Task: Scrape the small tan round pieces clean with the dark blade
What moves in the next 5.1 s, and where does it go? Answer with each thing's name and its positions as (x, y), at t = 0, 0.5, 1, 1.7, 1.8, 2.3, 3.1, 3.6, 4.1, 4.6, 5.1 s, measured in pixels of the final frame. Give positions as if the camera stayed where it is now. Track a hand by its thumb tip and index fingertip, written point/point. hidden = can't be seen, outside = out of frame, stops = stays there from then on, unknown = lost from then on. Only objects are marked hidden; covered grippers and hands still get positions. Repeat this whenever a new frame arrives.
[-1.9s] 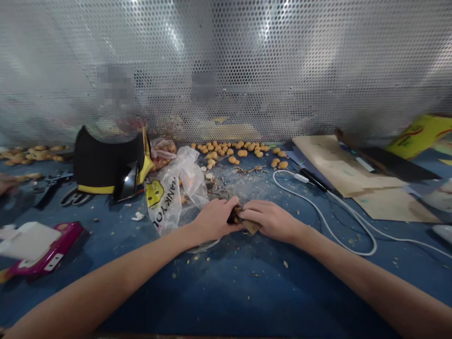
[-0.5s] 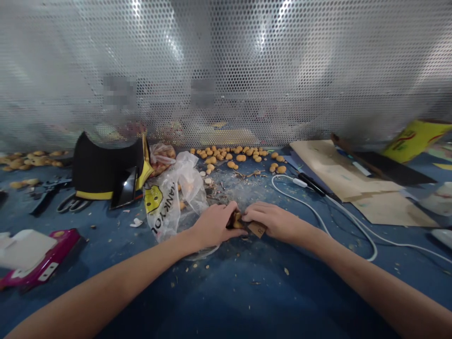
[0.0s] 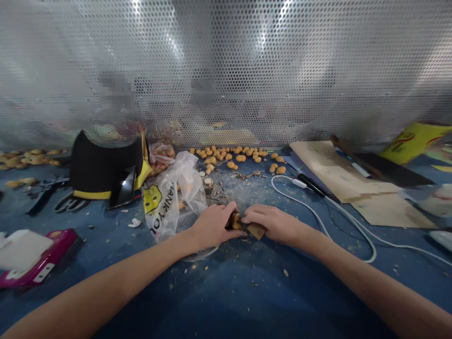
small tan gourd-shaped piece: (236, 224) (238, 223) (235, 225) (237, 225) (238, 224) (236, 225) (239, 224) (236, 215) (239, 221) stops
folded dark and brown sandpaper scraper: (256, 230) (258, 228) (252, 231) (254, 227) (260, 226) (251, 228) (257, 224) (263, 212) (260, 214) (258, 216) (258, 218)
left hand: (248, 234)/(235, 219) (249, 236)/(235, 219) (249, 235)/(236, 218) (248, 235)/(236, 218) (249, 236)/(236, 218) (247, 235)/(236, 218) (248, 235)/(235, 219) (241, 220)/(245, 214) (247, 230)/(244, 220) (249, 232)/(241, 228) (251, 233)/(236, 226)
right hand: (256, 222)/(246, 227) (256, 224)/(247, 228) (254, 222)/(246, 226) (259, 222)/(244, 225) (258, 223)/(246, 227) (257, 223)/(243, 224) (257, 221)/(244, 223) (253, 213)/(252, 212) (249, 214)/(250, 216) (246, 216)/(249, 220) (247, 219)/(246, 221)

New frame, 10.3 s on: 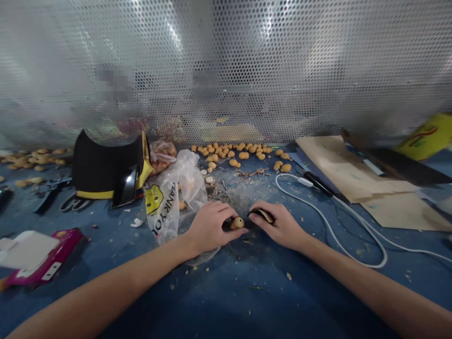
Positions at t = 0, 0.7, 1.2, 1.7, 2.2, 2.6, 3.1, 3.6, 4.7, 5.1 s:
small tan gourd-shaped piece: (238, 223) (231, 223) (224, 216) (223, 219) (224, 220) (227, 218) stops
folded dark and brown sandpaper scraper: (263, 216) (262, 216) (258, 219) (259, 222) (301, 194) (273, 196) (274, 200) (274, 198) (249, 210) (250, 208)
left hand: (247, 231)/(236, 221) (239, 229)/(228, 221) (231, 224)/(223, 218) (231, 225)/(222, 219) (232, 227)/(224, 219) (237, 226)/(228, 218) (236, 222)/(226, 220) (238, 227)/(228, 219) (237, 228)/(232, 214) (237, 225)/(231, 213)
right hand: (249, 216)/(250, 216) (250, 217)/(250, 218) (245, 221)/(246, 222) (248, 223)/(246, 223) (305, 178)/(274, 185) (267, 177)/(253, 180) (267, 184)/(258, 182) (261, 201)/(252, 191) (238, 210)/(238, 209) (238, 208)/(238, 209)

